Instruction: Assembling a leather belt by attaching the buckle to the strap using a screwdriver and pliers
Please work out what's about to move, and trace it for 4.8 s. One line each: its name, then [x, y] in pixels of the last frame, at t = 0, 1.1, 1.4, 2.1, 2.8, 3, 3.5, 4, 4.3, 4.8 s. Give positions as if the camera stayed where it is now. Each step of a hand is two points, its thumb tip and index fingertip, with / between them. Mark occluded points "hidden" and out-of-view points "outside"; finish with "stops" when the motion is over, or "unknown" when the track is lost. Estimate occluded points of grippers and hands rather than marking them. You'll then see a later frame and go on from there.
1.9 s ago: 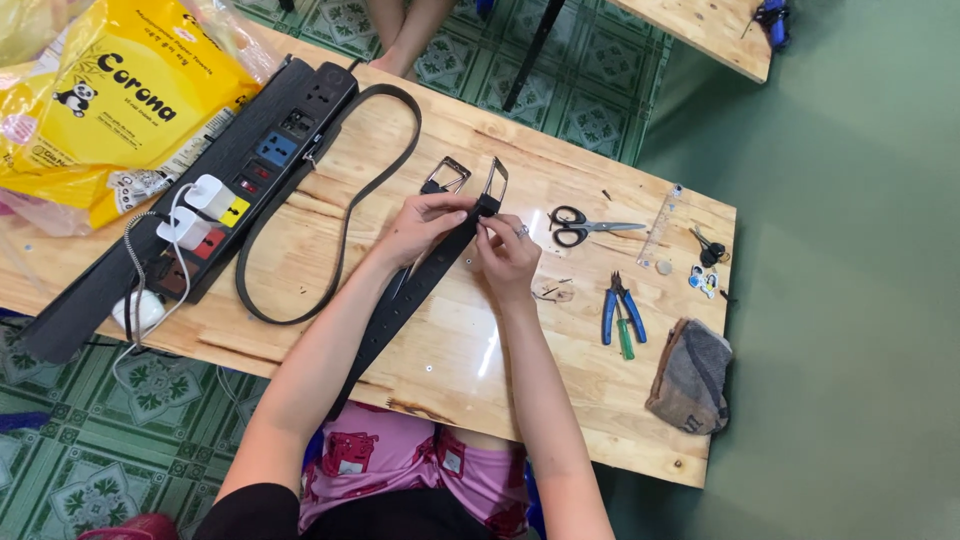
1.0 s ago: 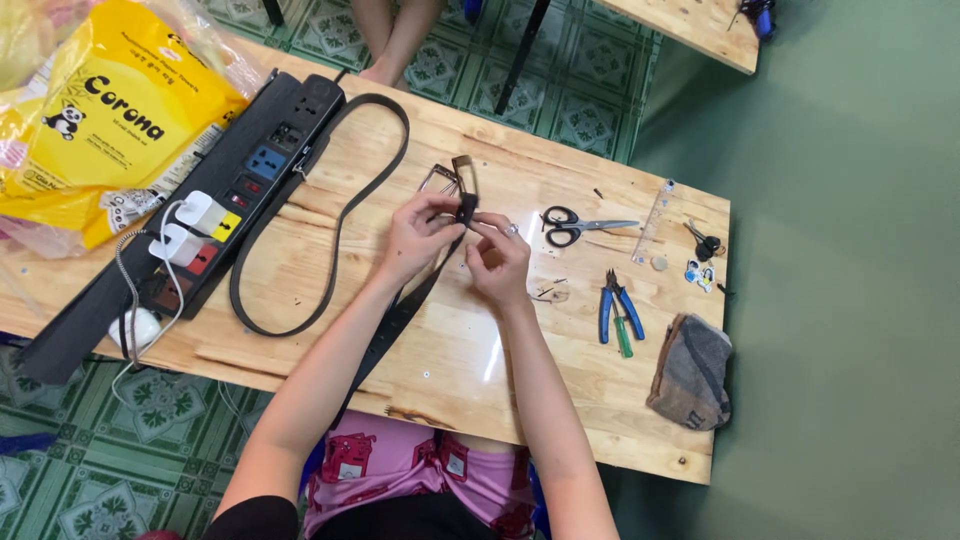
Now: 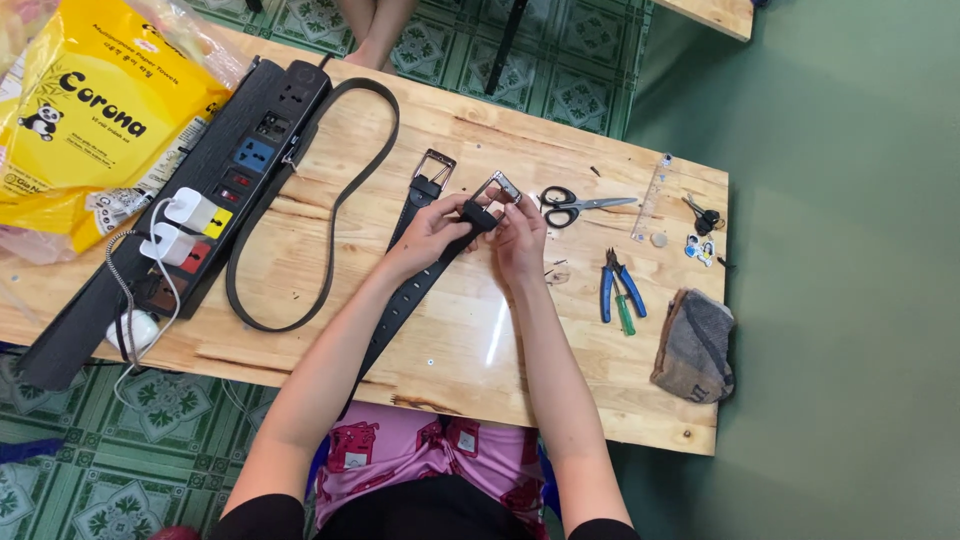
left hand: [473, 230]/[488, 208] [483, 226]/[489, 199] [479, 214]/[493, 204] [489, 228]/[491, 219] [477, 240]/[484, 218] [475, 242]/[483, 217] [470, 232]/[473, 211] [478, 234]/[480, 209] [473, 227]/[475, 202] [471, 217]/[468, 198]
right hand: [507, 203]/[503, 188] [510, 199]/[518, 184] [511, 200]/[508, 192] [521, 200]/[513, 193] [523, 196]/[520, 193] [527, 196]/[522, 193] [533, 198]/[528, 193] [526, 196]/[519, 190] [523, 194]/[513, 187] [509, 193]/[505, 183]

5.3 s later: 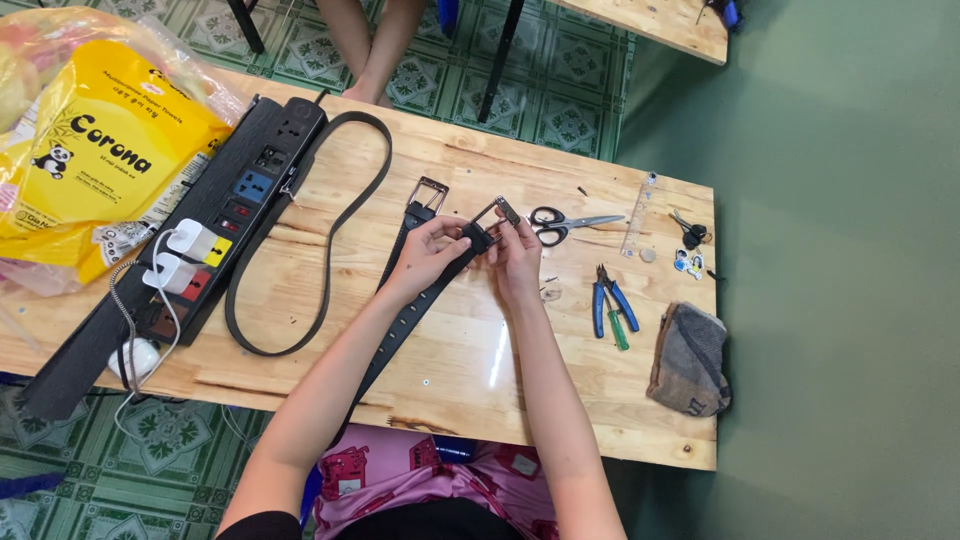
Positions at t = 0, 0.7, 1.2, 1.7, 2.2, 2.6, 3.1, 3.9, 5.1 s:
right hand: [502, 220]/[498, 209] [500, 221]/[496, 211] [499, 224]/[497, 212] [482, 232]/[487, 213] [482, 230]/[490, 210] [465, 240]/[480, 212] [465, 232]/[470, 225] [430, 311]/[444, 262] [520, 242]/[516, 235]

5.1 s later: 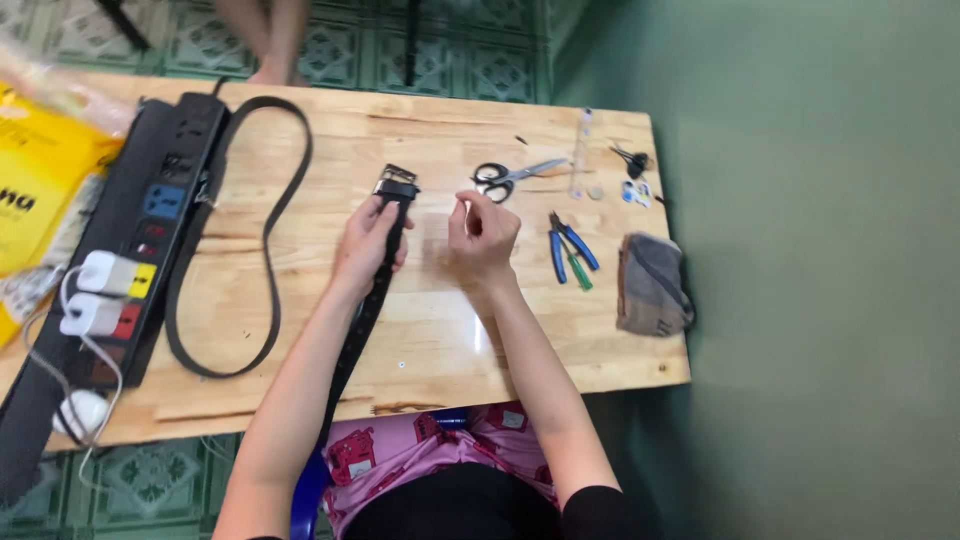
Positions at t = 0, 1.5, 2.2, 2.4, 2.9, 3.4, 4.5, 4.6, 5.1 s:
black perforated leather belt with metal buckle: [377, 291] [379, 268] [380, 273] [383, 275] [381, 279] [383, 283] stops
green-handled screwdriver: [576, 266] [489, 213] [450, 231] stops
left hand: [394, 204]/[401, 207] [393, 199]/[393, 210] [398, 198]/[400, 209] [405, 202]/[406, 211] [410, 203]/[411, 211] stops
right hand: [461, 202]/[455, 196] [486, 220]/[486, 219] [469, 242]/[447, 224] [472, 243]/[448, 223] [473, 244]/[451, 225] [454, 240]/[442, 226] [466, 246]/[444, 233] [468, 246]/[444, 234] [460, 245]/[436, 231]

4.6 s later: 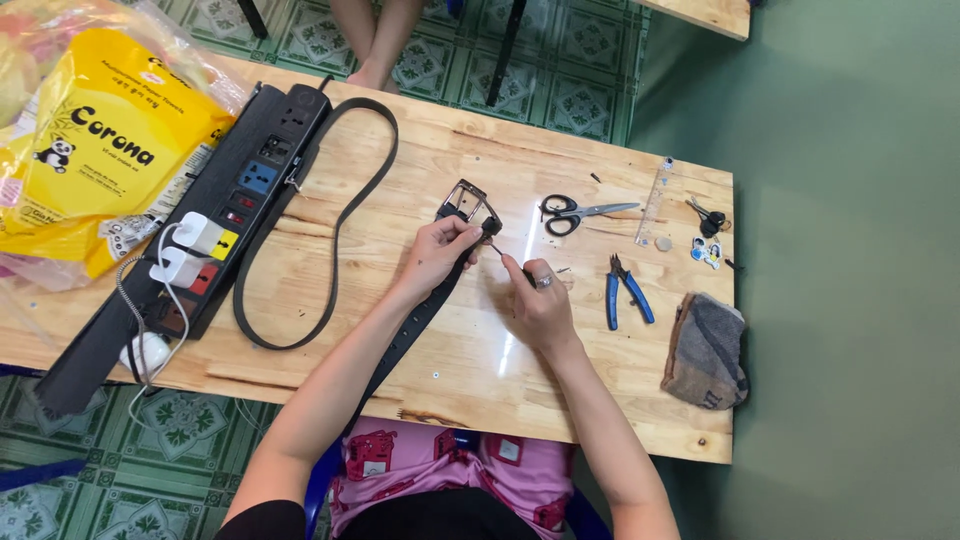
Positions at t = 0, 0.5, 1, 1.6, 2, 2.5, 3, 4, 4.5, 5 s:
right hand: [526, 277]/[505, 260] [519, 275]/[498, 256] [520, 266]/[511, 255] [515, 264]/[510, 256] [506, 265]/[495, 250] [500, 272]/[488, 257] [510, 267]/[511, 245] [511, 269]/[524, 246] [522, 266]/[521, 253] [511, 266]/[524, 248]

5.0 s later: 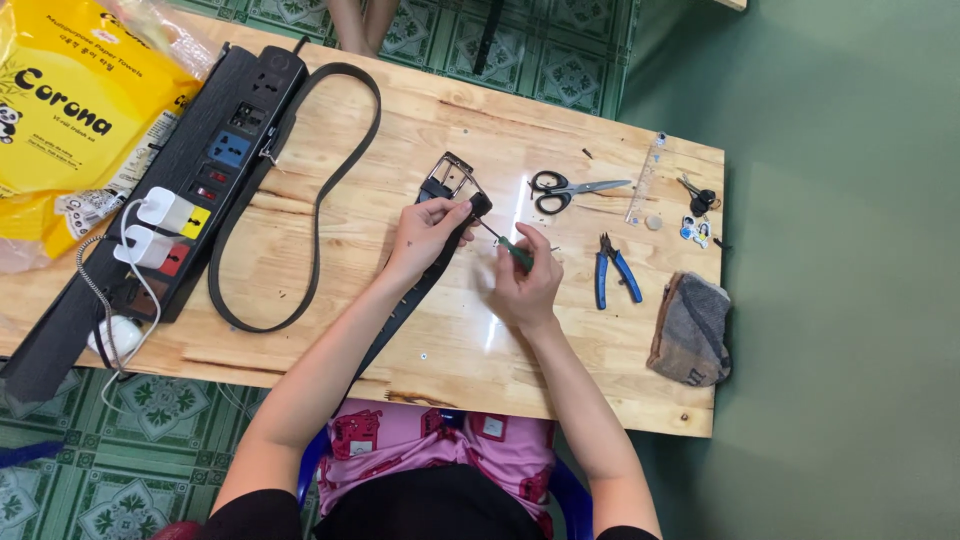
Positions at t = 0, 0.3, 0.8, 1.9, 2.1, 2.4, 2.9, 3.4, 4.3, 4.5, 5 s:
black perforated leather belt with metal buckle: [425, 280] [424, 281] [426, 281] [422, 288] [424, 288] [421, 289] [424, 291] [427, 284] [440, 272] [454, 271] [465, 287]
green-handled screwdriver: [510, 247] [507, 249] [505, 248] [506, 263] [505, 268] [504, 269] [507, 266] [508, 260] [590, 231] [595, 230] [588, 239]
left hand: [473, 204]/[473, 212] [471, 204]/[473, 212] [475, 216]/[472, 211] [467, 209]/[468, 209] [470, 214]/[469, 212] [469, 213]/[468, 213] [474, 218]/[474, 216] [474, 218]/[473, 215] [482, 195]/[478, 201] [492, 189]/[492, 194] [521, 219]/[518, 215]
right hand: [503, 245]/[516, 226] [504, 247]/[513, 228] [509, 248]/[513, 231] [499, 252]/[505, 232] [495, 256]/[502, 234] [497, 254]/[505, 234] [502, 257]/[513, 237] [508, 252]/[507, 237] [572, 223]/[572, 209] [577, 227]/[577, 216] [522, 229]/[529, 217]

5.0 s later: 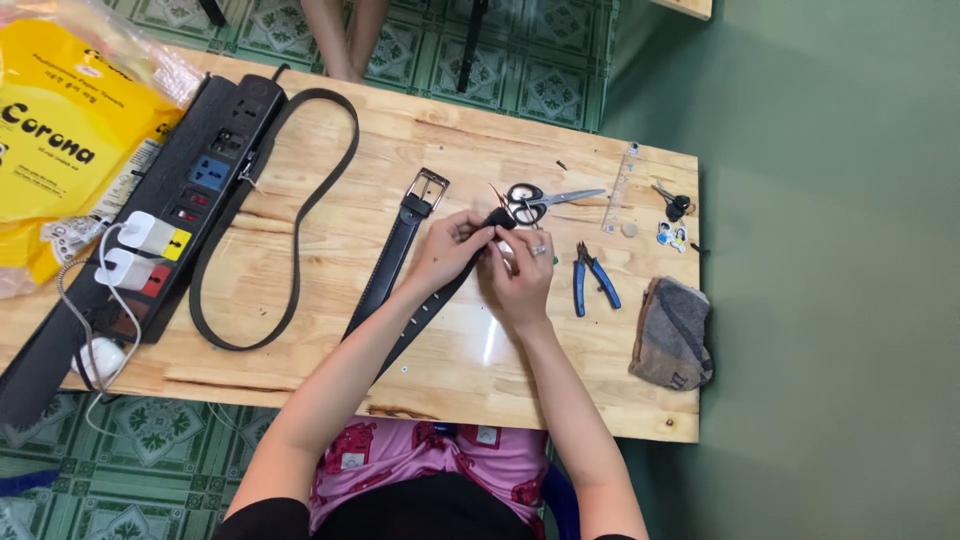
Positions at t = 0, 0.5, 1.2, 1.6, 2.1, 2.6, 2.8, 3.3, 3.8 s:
green-handled screwdriver: [552, 255] [552, 255] [552, 255] [552, 255] [552, 255] [552, 255] [552, 255] [527, 238] [530, 238]
left hand: [494, 230]/[491, 227] [496, 233]/[497, 233] [493, 234]/[501, 238] [490, 225]/[495, 229] [478, 215]/[481, 221] stops
right hand: [492, 240]/[497, 227] [494, 237]/[496, 232] [500, 242]/[500, 241] [506, 247]/[503, 245] [559, 235]/[560, 230] [549, 221]/[556, 220] [543, 220]/[549, 216] [521, 230]/[525, 214] [520, 229]/[530, 205]

